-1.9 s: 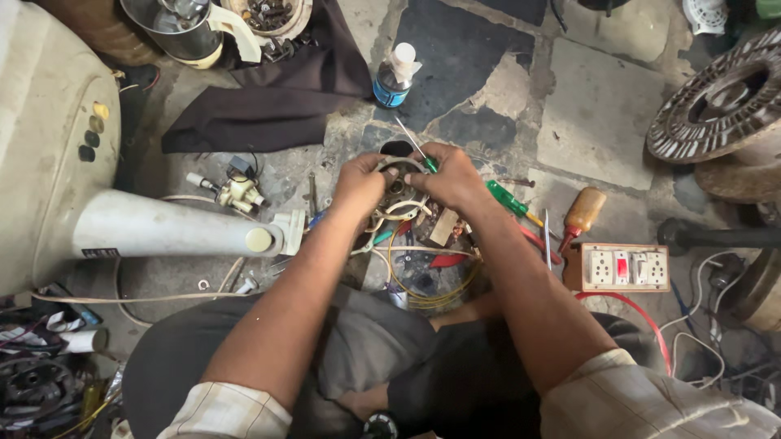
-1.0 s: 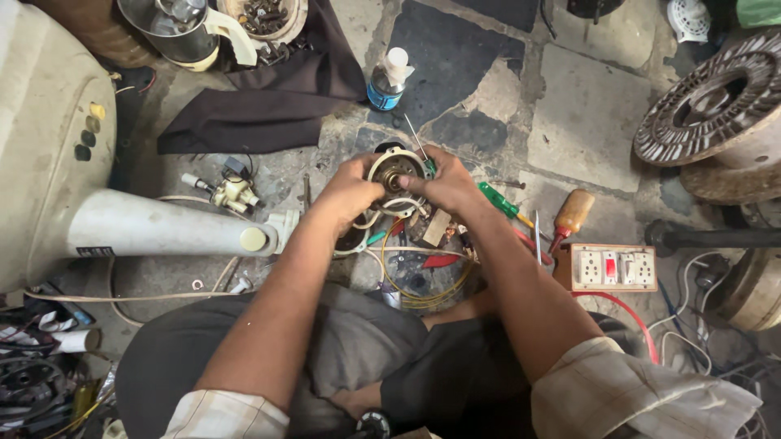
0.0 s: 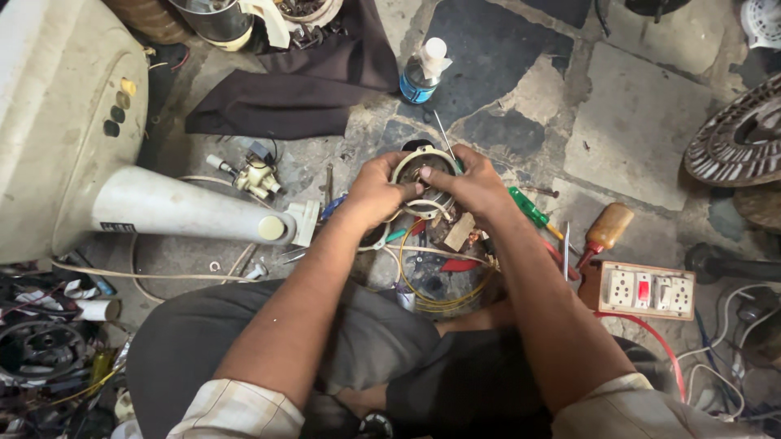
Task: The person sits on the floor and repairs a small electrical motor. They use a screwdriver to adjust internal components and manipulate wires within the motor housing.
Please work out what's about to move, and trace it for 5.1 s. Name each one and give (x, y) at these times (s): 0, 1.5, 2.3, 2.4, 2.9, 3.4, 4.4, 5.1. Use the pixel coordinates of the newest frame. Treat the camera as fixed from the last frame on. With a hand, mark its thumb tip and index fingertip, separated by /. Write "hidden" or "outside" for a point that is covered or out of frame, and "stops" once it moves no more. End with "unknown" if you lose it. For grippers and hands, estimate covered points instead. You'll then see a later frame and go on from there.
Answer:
small green screwdriver with bare steel shaft: (451, 151) (445, 140) (443, 139) (442, 139) (443, 140) (450, 167) (558, 191) (504, 193)
small round metal bearing retainer: hidden (423, 180) (423, 181) (423, 182) (421, 180) (420, 176) (538, 186) (494, 184)
left hand: (422, 188)/(421, 162) (402, 158)/(413, 163) (406, 161)/(411, 154) (405, 162)/(410, 154) (406, 158)/(410, 149) (404, 153)/(408, 147) (398, 148)/(400, 137) (393, 153)/(388, 141)
right hand: (423, 172)/(433, 160) (423, 164)/(432, 167) (420, 166)/(433, 156) (419, 168)/(439, 155) (417, 163)/(431, 160) (436, 176)/(448, 151) (534, 194)/(553, 191) (493, 196)/(502, 185)

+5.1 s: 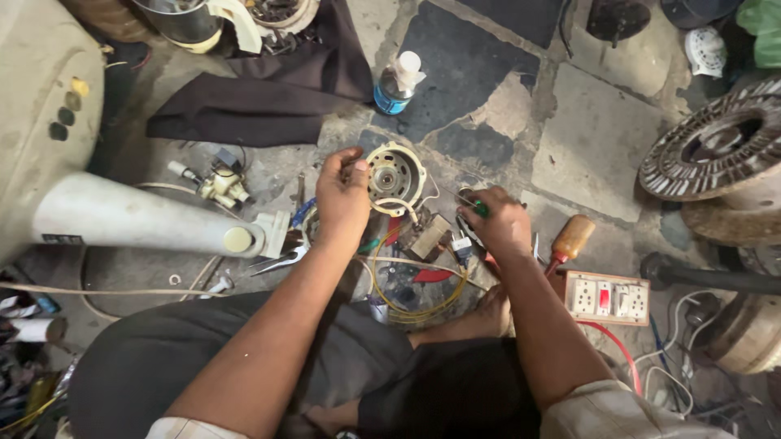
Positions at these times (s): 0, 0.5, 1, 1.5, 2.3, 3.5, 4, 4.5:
small green screwdriver with bare steel shaft: (473, 205) (424, 219) (403, 222) (455, 210) (440, 179) (421, 197) (437, 189) (414, 178)
left hand: (365, 164)/(361, 151) (364, 164)/(362, 148) (361, 164)/(359, 154) (365, 164)/(376, 150) (372, 165)/(385, 155) (381, 165)/(390, 161) (379, 160)/(388, 154) (368, 154)/(378, 145)
right hand: (463, 207)/(472, 197) (404, 222)/(413, 186) (390, 226)/(396, 203) (449, 218)/(438, 198) (440, 192)/(420, 187) (441, 208)/(419, 197) (434, 201)/(427, 188) (423, 190)/(415, 181)

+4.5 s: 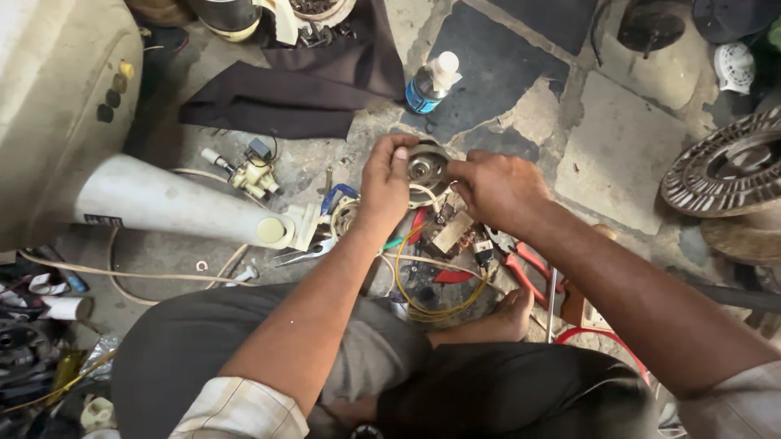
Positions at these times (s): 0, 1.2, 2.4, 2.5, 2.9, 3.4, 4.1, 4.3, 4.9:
round metal motor end cover: (423, 172) (414, 177) (420, 200) (429, 199) (433, 198) (430, 193) (434, 193) (430, 196) (421, 200)
small green screwdriver with bare steel shaft: (449, 178) (474, 157) hidden hidden (481, 224) (443, 193) (536, 183) (505, 187) (454, 243)
left hand: (404, 151)/(415, 143) (407, 132)/(435, 160) (436, 162)/(443, 192) (445, 158)/(457, 180) (442, 156)/(450, 192) (435, 150)/(442, 186) (431, 154)/(445, 182) (429, 156)/(445, 183) (414, 166)/(434, 168)
right hand: (458, 190)/(450, 181) (450, 158)/(461, 138) (463, 213)/(446, 209) (444, 223)/(420, 216) (482, 238)/(480, 220) (423, 210)/(446, 202) (502, 191)/(512, 190) (485, 195)/(498, 193) (455, 262)/(458, 235)

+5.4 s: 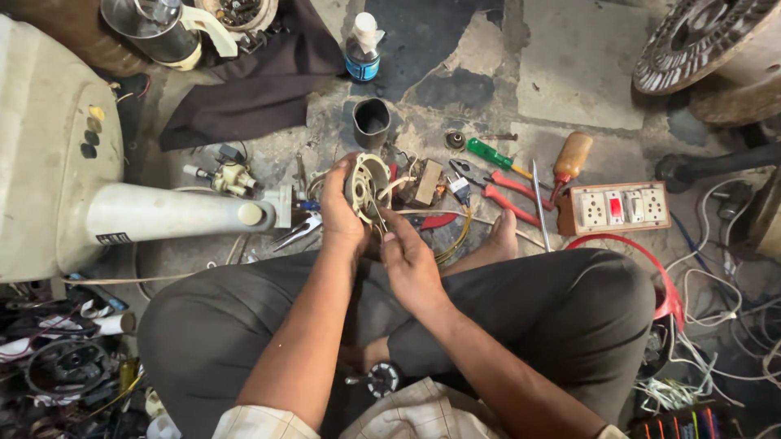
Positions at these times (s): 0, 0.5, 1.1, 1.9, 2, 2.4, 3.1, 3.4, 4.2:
small green screwdriver with bare steel shaft: (383, 227) (384, 228) (384, 225) (381, 227) (380, 227) (378, 228) hidden hidden (417, 275)
green screwdriver with yellow-sleeved shaft: (500, 160) (500, 160) (500, 160) (500, 160) (500, 160) (500, 160) (500, 160) (500, 160) (488, 149)
right hand: (385, 235)/(381, 208) (386, 237)/(384, 213) (385, 233)/(380, 207) (376, 241)/(377, 207) (374, 242)/(376, 209) (385, 226)/(377, 206) (378, 235)/(377, 208) (382, 230)/(376, 212) (498, 162)/(493, 144)

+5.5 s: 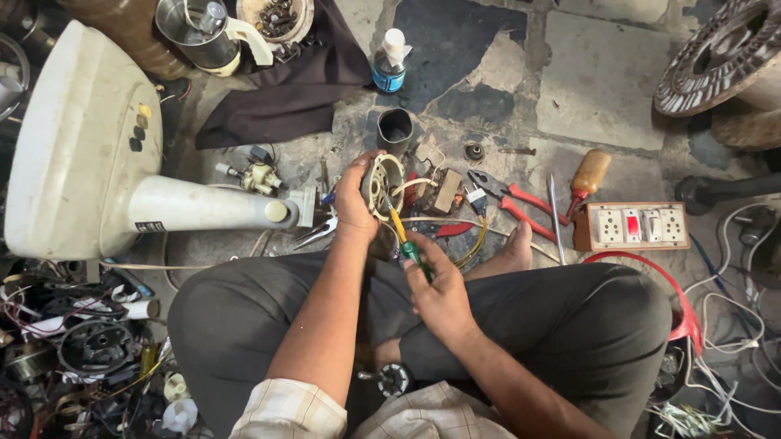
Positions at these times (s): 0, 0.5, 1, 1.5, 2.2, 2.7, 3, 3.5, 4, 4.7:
left hand: (359, 163)/(379, 154) (369, 166)/(386, 156) stops
right hand: (409, 268)/(409, 239) (420, 237)/(410, 215) (417, 235)/(404, 218) (413, 250)/(405, 225) (400, 244)/(400, 219) (402, 254)/(405, 221) (410, 250)/(402, 224) (416, 249)/(405, 224) (415, 249)/(404, 223) (400, 253)/(400, 224)

